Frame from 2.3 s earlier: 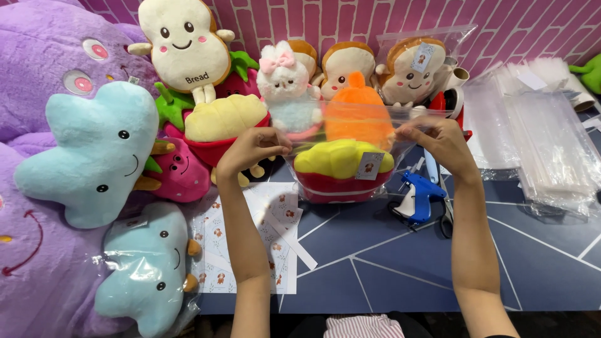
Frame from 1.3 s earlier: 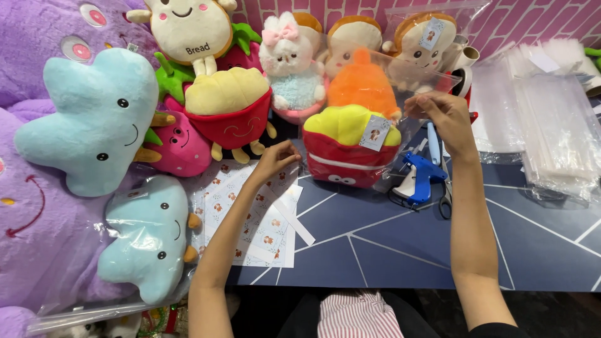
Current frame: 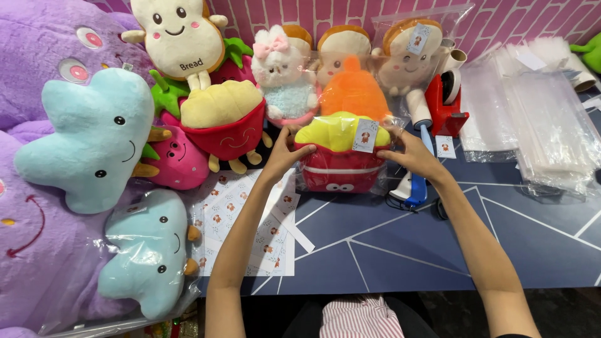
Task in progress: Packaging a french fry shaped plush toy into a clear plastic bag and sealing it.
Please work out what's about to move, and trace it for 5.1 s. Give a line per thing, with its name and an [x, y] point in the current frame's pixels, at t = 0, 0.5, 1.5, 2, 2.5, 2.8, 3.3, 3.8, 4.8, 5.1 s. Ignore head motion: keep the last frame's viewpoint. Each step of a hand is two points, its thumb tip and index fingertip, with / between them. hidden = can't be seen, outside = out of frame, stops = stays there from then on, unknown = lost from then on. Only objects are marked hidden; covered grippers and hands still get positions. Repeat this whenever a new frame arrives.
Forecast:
left hand: [318, 147]/[305, 131] [315, 151]/[308, 131] [315, 156]/[307, 134] [316, 173]/[307, 140] [317, 168]/[302, 132] [318, 169]/[304, 132] [326, 184]/[307, 135] [326, 181]/[304, 136] [329, 182]/[302, 138] [322, 188]/[298, 138]
right hand: [375, 154]/[378, 126] [379, 154]/[382, 134] [380, 145]/[380, 124] [384, 143]/[385, 125] [384, 147]/[386, 129] [385, 148]/[387, 131] [384, 151]/[387, 131] [383, 153]/[387, 130] [372, 171]/[375, 165] [381, 172]/[383, 151]

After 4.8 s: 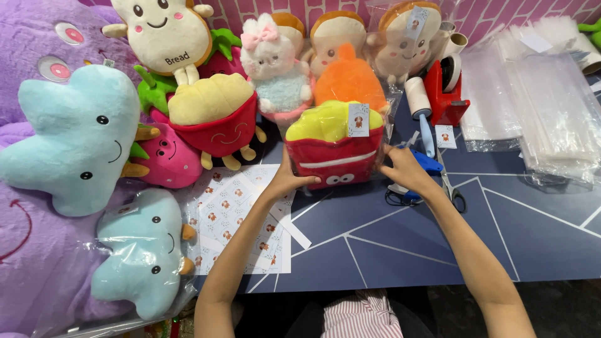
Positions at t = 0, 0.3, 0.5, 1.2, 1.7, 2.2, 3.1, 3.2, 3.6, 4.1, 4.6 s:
french fry plush toy in clear plastic bag: [335, 146] [335, 147] [333, 151] [335, 150] [329, 148] [322, 144] [319, 150] [320, 150] [317, 171] [319, 170] [334, 155]
left hand: [322, 179]/[295, 134] [316, 186]/[291, 134] [289, 151]/[292, 131] [279, 118]/[290, 114] [274, 108]/[283, 114] [258, 99]/[265, 103] [370, 153]/[357, 150] [359, 154]/[354, 153] [306, 137]/[309, 139] [258, 115]/[266, 118] [261, 106]/[268, 98]
right hand: [368, 166]/[371, 160] [377, 168]/[379, 145] [385, 143]/[382, 127] [392, 115]/[386, 106] [393, 107]/[385, 113] [399, 108]/[383, 116] [412, 136]/[366, 147] [405, 131]/[365, 140] [370, 103]/[368, 83] [377, 98]/[373, 100] [401, 102]/[397, 100]

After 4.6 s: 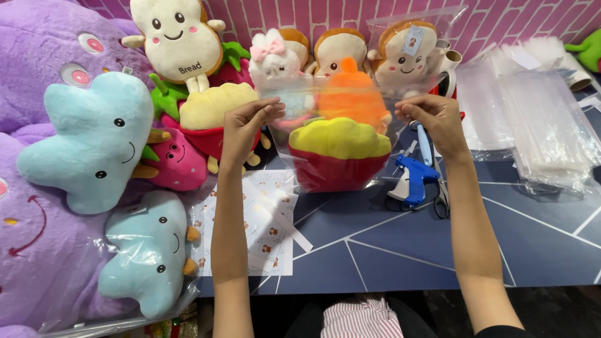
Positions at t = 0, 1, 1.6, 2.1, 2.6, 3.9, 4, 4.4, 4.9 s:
french fry plush toy in clear plastic bag: [339, 154] [333, 141] [331, 141] [331, 142] [331, 142] [333, 146] stops
left hand: [272, 107]/[279, 100] [275, 95]/[280, 88] [264, 106]/[269, 105] [266, 107]/[273, 104] [269, 105]/[267, 95] [295, 124]/[298, 108] [296, 125]/[300, 110] [295, 123]/[299, 110] [291, 125]/[293, 110]
right hand: [401, 106]/[398, 104] [390, 97]/[386, 85] [397, 89]/[397, 78] [397, 94]/[404, 96] [374, 121]/[374, 95] [368, 122]/[361, 115] stops

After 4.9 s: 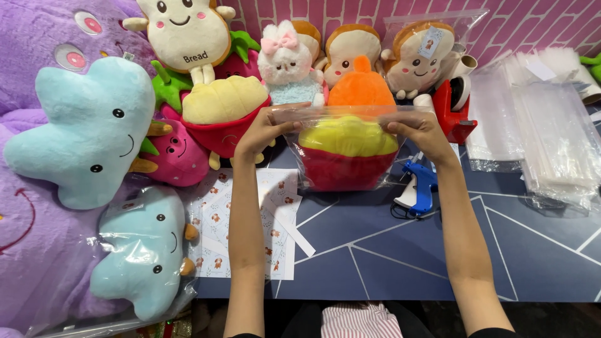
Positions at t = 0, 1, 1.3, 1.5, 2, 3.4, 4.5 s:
left hand: [305, 127]/[308, 111] [297, 127]/[301, 120] [290, 120]/[292, 111] [290, 117]/[289, 110] [288, 111]/[283, 103] [277, 115]/[281, 112] [283, 110]/[278, 106]
right hand: [383, 125]/[379, 123] [402, 121]/[396, 116] [402, 122]/[398, 117] [408, 119]/[403, 113] [409, 112]/[405, 101] [415, 109]/[414, 110] [412, 107]/[412, 95]

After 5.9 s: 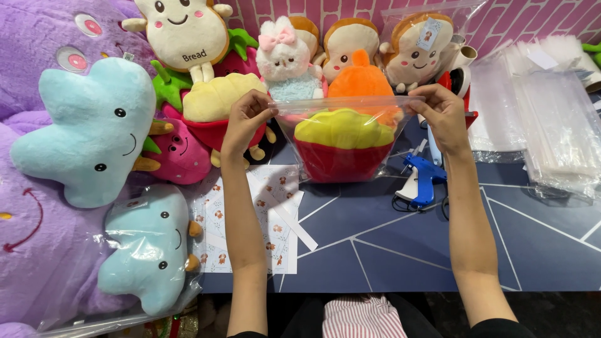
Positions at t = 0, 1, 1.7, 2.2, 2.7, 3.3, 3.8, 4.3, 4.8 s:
left hand: [278, 110]/[273, 103] [274, 103]/[283, 106] [288, 106]/[284, 97] [285, 111]/[282, 97] [279, 109]/[282, 111] [287, 115]/[286, 117] [279, 113]/[287, 116] [293, 111]/[287, 107] [286, 112]/[278, 98]
right hand: [409, 101]/[410, 91] [416, 100]/[401, 110] [407, 115]/[403, 110] [409, 107]/[416, 94] [410, 106]/[409, 109] [411, 107]/[405, 109] [412, 106]/[408, 106] [403, 108]/[405, 103] [406, 106]/[404, 101]

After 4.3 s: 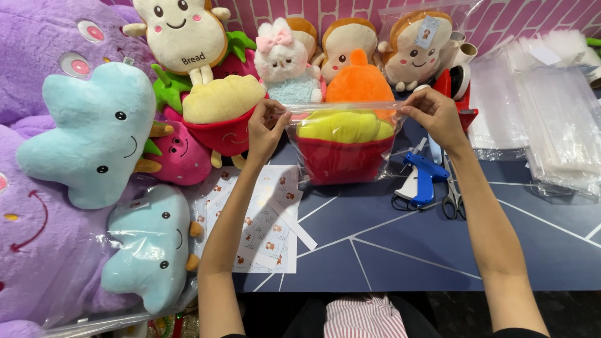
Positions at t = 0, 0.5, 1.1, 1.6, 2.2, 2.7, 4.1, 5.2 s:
french fry plush toy in clear plastic bag: [345, 145] [343, 146] [339, 147] [332, 146] [335, 147] [336, 148] [341, 148] [343, 147]
left hand: [289, 112]/[283, 109] [282, 113]/[274, 100] [276, 120]/[275, 114] [272, 122]/[269, 114] [275, 127]/[273, 119] [275, 124]/[273, 113] [360, 117]/[357, 117] [361, 117]/[359, 119]
right hand: [398, 108]/[400, 102] [401, 106]/[399, 101] [397, 108]/[397, 106] [394, 111]/[395, 110] [396, 112]/[397, 112] [397, 112]/[397, 112] [397, 114]/[397, 111] [466, 100]/[466, 108]

